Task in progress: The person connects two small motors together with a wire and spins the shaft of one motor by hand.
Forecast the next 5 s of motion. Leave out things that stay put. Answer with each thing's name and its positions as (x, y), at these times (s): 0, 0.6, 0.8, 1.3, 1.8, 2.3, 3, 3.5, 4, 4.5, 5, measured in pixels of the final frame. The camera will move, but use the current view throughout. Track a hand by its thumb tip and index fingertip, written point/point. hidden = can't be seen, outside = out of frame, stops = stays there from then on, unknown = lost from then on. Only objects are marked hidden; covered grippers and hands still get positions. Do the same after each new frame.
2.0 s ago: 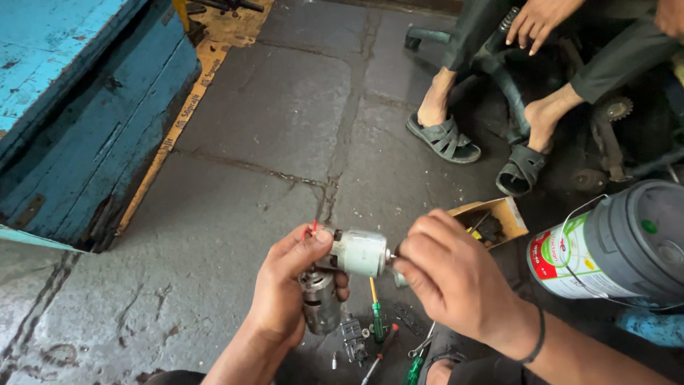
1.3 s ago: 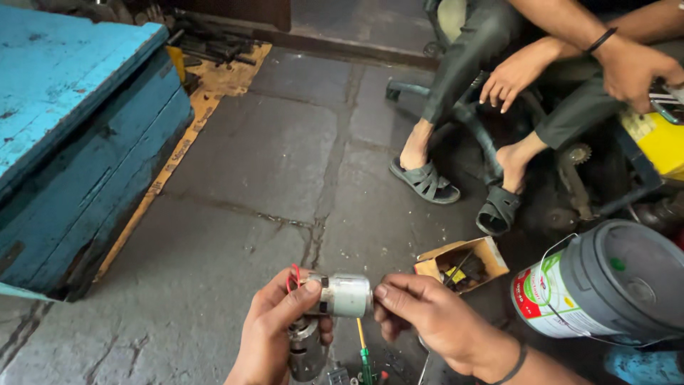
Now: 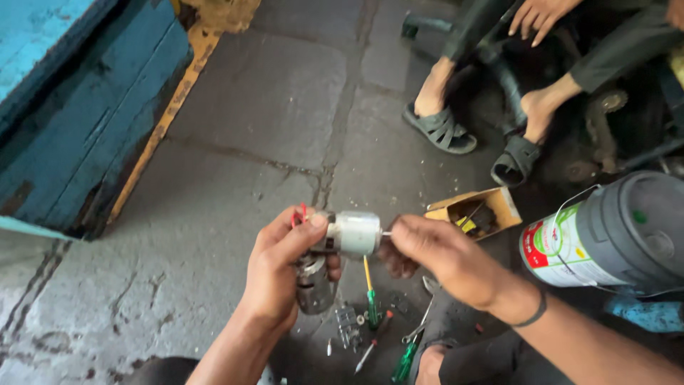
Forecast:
right hand: (398, 232)/(387, 252) (397, 246)/(391, 251) (400, 223)/(391, 254) (405, 216)/(390, 251) (398, 228)/(386, 241) (390, 240)/(393, 247) (398, 233)/(390, 248) (398, 248)/(393, 233) (394, 233)/(396, 229) (398, 227)/(390, 250) (403, 233)/(393, 243)

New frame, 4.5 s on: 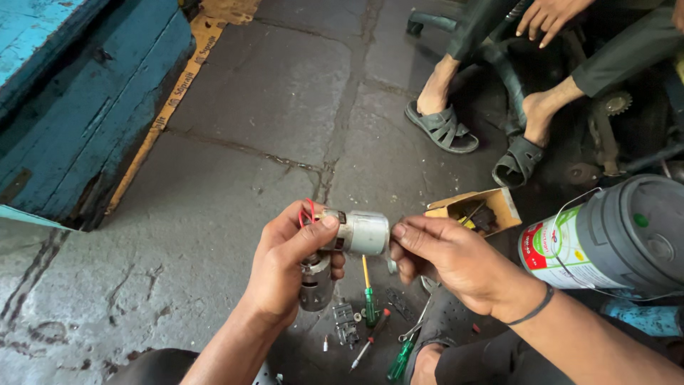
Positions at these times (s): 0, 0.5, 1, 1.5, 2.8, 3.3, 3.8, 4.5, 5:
right hand: (401, 229)/(392, 252) (406, 234)/(396, 245) (393, 252)/(397, 234) (395, 235)/(390, 249) (393, 245)/(405, 233) (399, 240)/(404, 241) (409, 236)/(397, 247) (399, 232)/(391, 257) (398, 235)/(393, 244)

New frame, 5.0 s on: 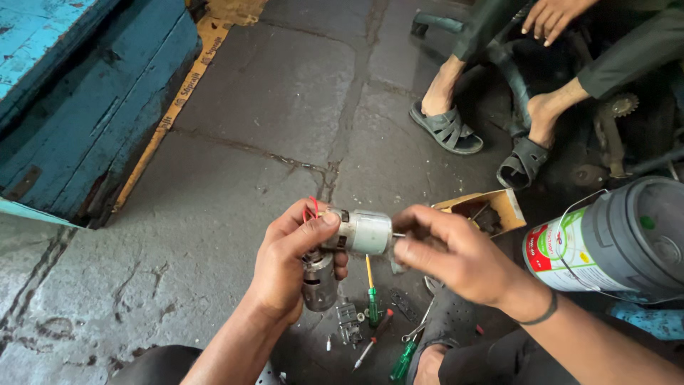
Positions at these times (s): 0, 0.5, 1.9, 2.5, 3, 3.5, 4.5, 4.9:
right hand: (404, 235)/(398, 243) (399, 246)/(403, 218) (407, 231)/(396, 245) (406, 238)/(397, 242) (397, 243)/(401, 242) (402, 233)/(394, 254) (407, 234)/(397, 249) (401, 237)/(401, 250)

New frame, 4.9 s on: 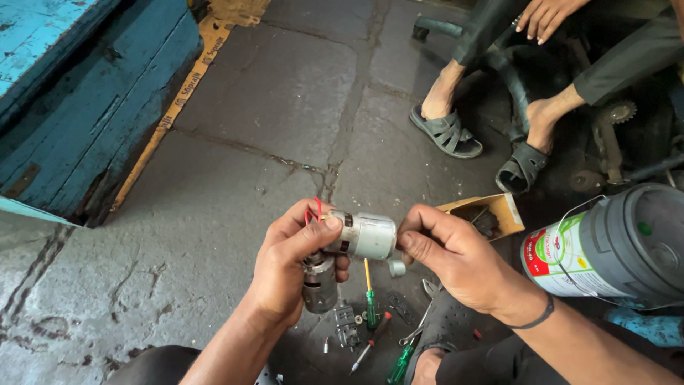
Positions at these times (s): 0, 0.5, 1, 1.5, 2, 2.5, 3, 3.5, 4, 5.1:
right hand: (401, 238)/(401, 251) (408, 231)/(397, 245) (397, 245)/(400, 253) (400, 232)/(394, 256) (397, 250)/(396, 244) (398, 248)/(401, 254) (400, 238)/(393, 262) (405, 234)/(394, 246) (401, 241)/(400, 250) (399, 245)/(399, 244)

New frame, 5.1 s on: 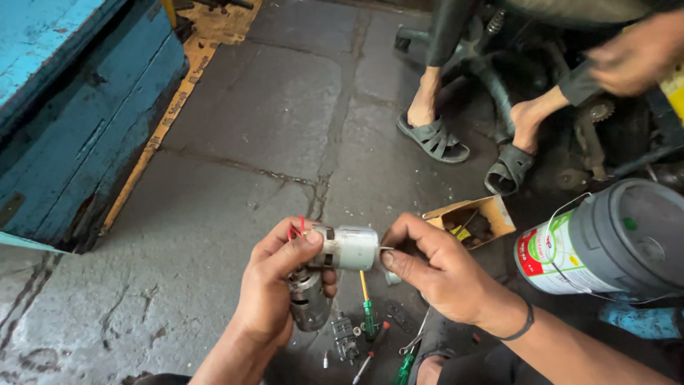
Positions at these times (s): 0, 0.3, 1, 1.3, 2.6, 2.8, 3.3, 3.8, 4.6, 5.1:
pale silver DC motor: (348, 247) (353, 252) (363, 247) (382, 264) (424, 249) (422, 247) (406, 243) (381, 238) (357, 236) (369, 248)
darker steel DC motor: (309, 301) (310, 304) (316, 296) (335, 290) (381, 298) (381, 289) (356, 274) (347, 276) (328, 254) (344, 270)
red wire: (296, 228) (300, 230) (320, 239) (366, 251) (403, 218) (404, 217) (391, 215) (363, 231) (351, 215) (401, 217)
left hand: (312, 234)/(318, 239) (318, 241)/(324, 240) (344, 267)/(340, 241) (375, 294)/(369, 244) (388, 341)/(400, 286) (389, 315)/(391, 272) (391, 299)/(382, 262) (337, 271)/(366, 218) (344, 278)/(359, 206) (363, 294)/(374, 225)
right hand: (384, 257)/(384, 256) (399, 239)/(380, 256) (401, 235)/(384, 262) (400, 230)/(376, 269) (415, 218)/(398, 257) (419, 215)/(403, 256) (416, 210)/(404, 240) (400, 221)/(381, 240) (396, 223)/(371, 246) (458, 172)/(449, 181)

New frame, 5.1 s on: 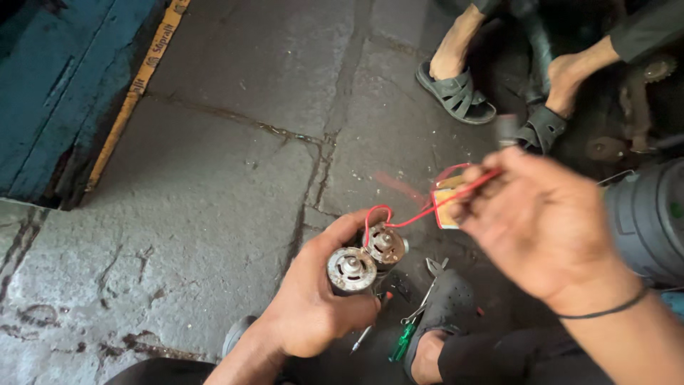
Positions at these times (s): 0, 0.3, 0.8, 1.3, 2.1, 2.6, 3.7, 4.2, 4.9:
pale silver DC motor: (385, 246) (383, 250) (308, 258) (259, 218) (291, 213) (297, 216) (336, 197) (345, 199) (336, 198)
darker steel DC motor: (352, 272) (345, 269) (275, 283) (246, 252) (284, 247) (290, 248) (323, 245) (328, 242) (317, 239)
red wire: (427, 210) (449, 195) (419, 187) (389, 189) (367, 216) (364, 207) (331, 173) (340, 174) (335, 179)
left hand: (375, 306)/(392, 216) (361, 309)/(386, 229) (266, 275)/(312, 225) (238, 224)/(254, 200) (276, 215)/(287, 195) (283, 217)/(293, 197) (347, 266)/(334, 176) (355, 270)/(346, 177) (343, 266)/(335, 179)
right hand: (509, 155)/(494, 165) (558, 123)/(523, 138) (596, 146)/(570, 156) (638, 116)/(636, 129) (446, 126)/(437, 142) (395, 150)/(395, 161) (389, 188)/(386, 181) (382, 207)/(375, 197) (391, 195)/(391, 184)

